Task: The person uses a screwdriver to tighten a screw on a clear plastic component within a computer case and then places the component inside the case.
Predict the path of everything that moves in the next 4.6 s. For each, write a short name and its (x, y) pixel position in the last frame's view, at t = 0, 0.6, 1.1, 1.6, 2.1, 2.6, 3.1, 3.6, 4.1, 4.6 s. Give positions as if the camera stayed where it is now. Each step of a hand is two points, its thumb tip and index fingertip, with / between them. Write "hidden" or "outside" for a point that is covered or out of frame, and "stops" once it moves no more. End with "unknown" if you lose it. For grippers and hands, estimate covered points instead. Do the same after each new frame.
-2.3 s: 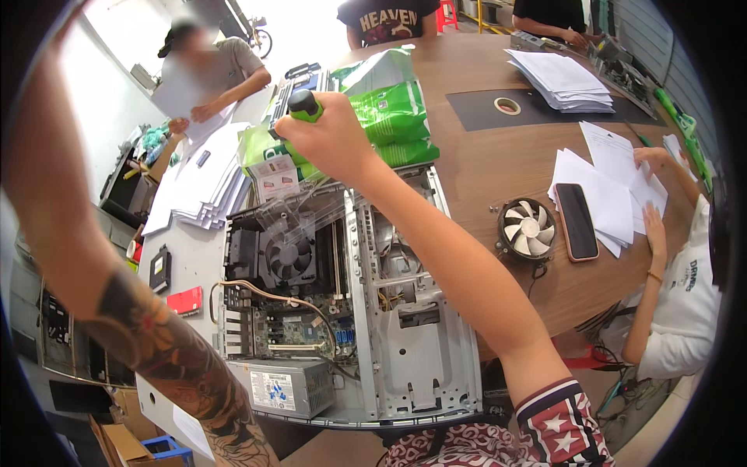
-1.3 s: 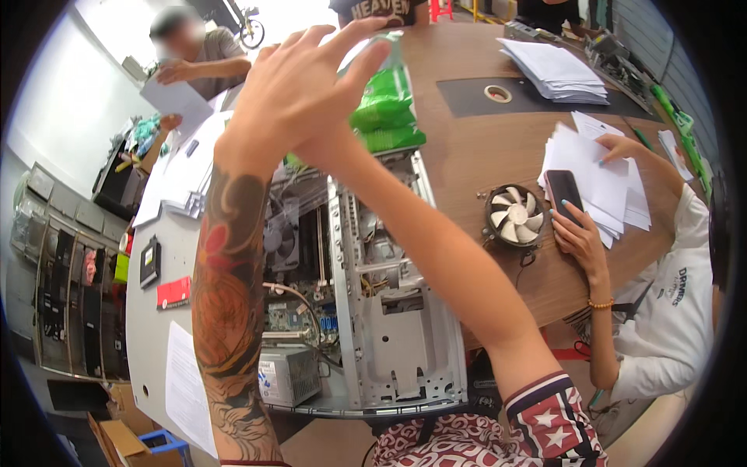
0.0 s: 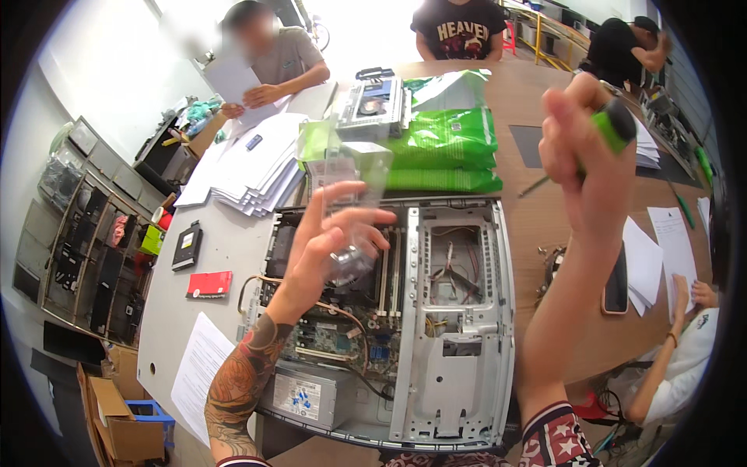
green and black screwdriver: (598, 138) (472, 177) (464, 190) (521, 153) (585, 185) (472, 183) (428, 194) (409, 179) (415, 150) (416, 154)
clear plastic clamshell package: (348, 204) (377, 226) (384, 232) (351, 206) (426, 252) (424, 244) (426, 249) (425, 243) (412, 248) (412, 248)
left hand: (339, 228)/(357, 181) (359, 264)/(403, 228) (375, 274)/(393, 216) (328, 233)/(359, 219) (384, 287)/(396, 263) (384, 273)/(406, 250) (386, 273)/(408, 252) (387, 276)/(402, 252) (413, 125)/(407, 105) (479, 94)/(488, 87)
right hand: (556, 96)/(574, 140) (414, 209)/(419, 172) (421, 212)/(426, 185) (452, 145)/(469, 143) (636, 128)/(616, 140) (449, 118)/(475, 157) (389, 165)/(407, 185) (373, 153)/(395, 173) (372, 157)/(391, 171) (380, 159)/(386, 163)

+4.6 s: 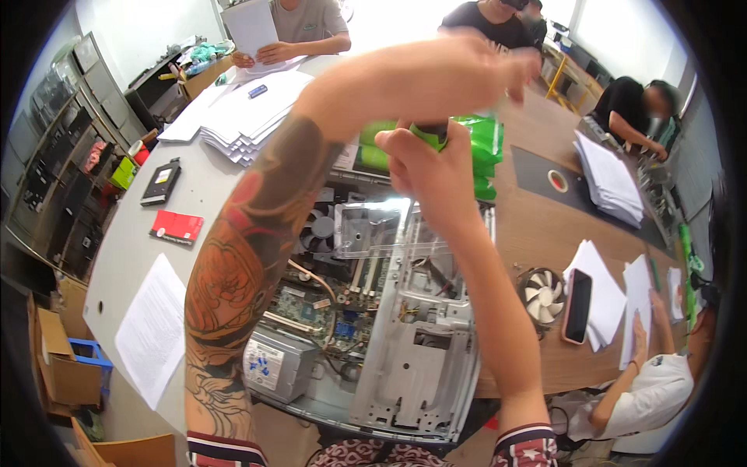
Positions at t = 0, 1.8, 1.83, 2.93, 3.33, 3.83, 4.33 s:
green and black screwdriver: (430, 137) (480, 173) (483, 175) (560, 219) (433, 154) (534, 257) (665, 358)
clear plastic clamshell package: (391, 231) (405, 226) (405, 226) (363, 181) hidden hidden hidden
left hand: (510, 100)/(514, 98) (370, 250)/(380, 211) (370, 250)/(381, 213) (359, 240)/(373, 200) (338, 232)/(336, 182) (308, 201)/(315, 172) (316, 211)/(319, 177)
right hand: (392, 132)/(396, 138) (457, 134)/(479, 162) (458, 135)/(480, 163) (677, 210)/(649, 232) (393, 149)/(407, 173) (527, 267)/(513, 265) (686, 359)/(689, 358)

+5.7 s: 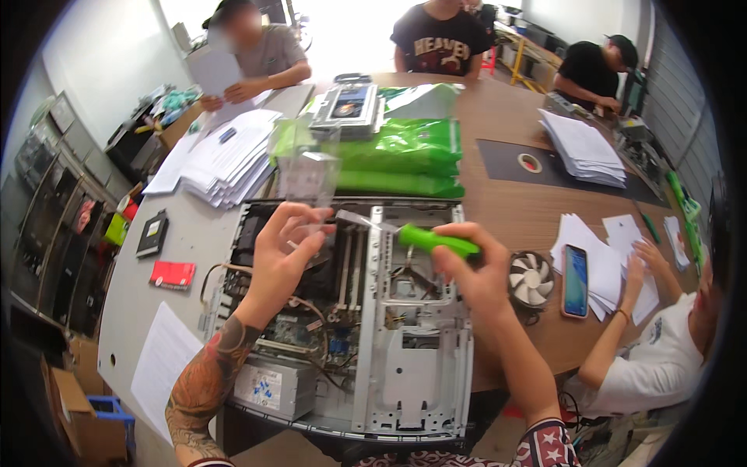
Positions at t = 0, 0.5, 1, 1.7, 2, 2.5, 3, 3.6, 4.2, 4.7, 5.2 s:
green and black screwdriver: (413, 236) (415, 238) (416, 239) (417, 241) (415, 256) (426, 256) (419, 260) (416, 263) (413, 261) stops
clear plastic clamshell package: (308, 181) (309, 196) (313, 199) (316, 193) (326, 199) hidden hidden (299, 255) (313, 254) (311, 255) (318, 250)
left hand: (318, 239)/(318, 215) (324, 237)/(324, 211) (324, 236)/(325, 211) (325, 235)/(321, 208) (326, 245)/(299, 191) (290, 241)/(280, 205) (290, 255)/(285, 233) (295, 266)/(308, 239) (299, 272)/(304, 236) (298, 275)/(302, 239) (302, 267)/(309, 242)
right hand: (432, 257)/(434, 237) (435, 262)/(441, 238) (436, 265)/(443, 240) (433, 264)/(441, 241) (416, 272)/(427, 247) (413, 275)/(429, 246) (405, 279)/(421, 249) (405, 282)/(419, 255) (404, 281)/(418, 253) stops

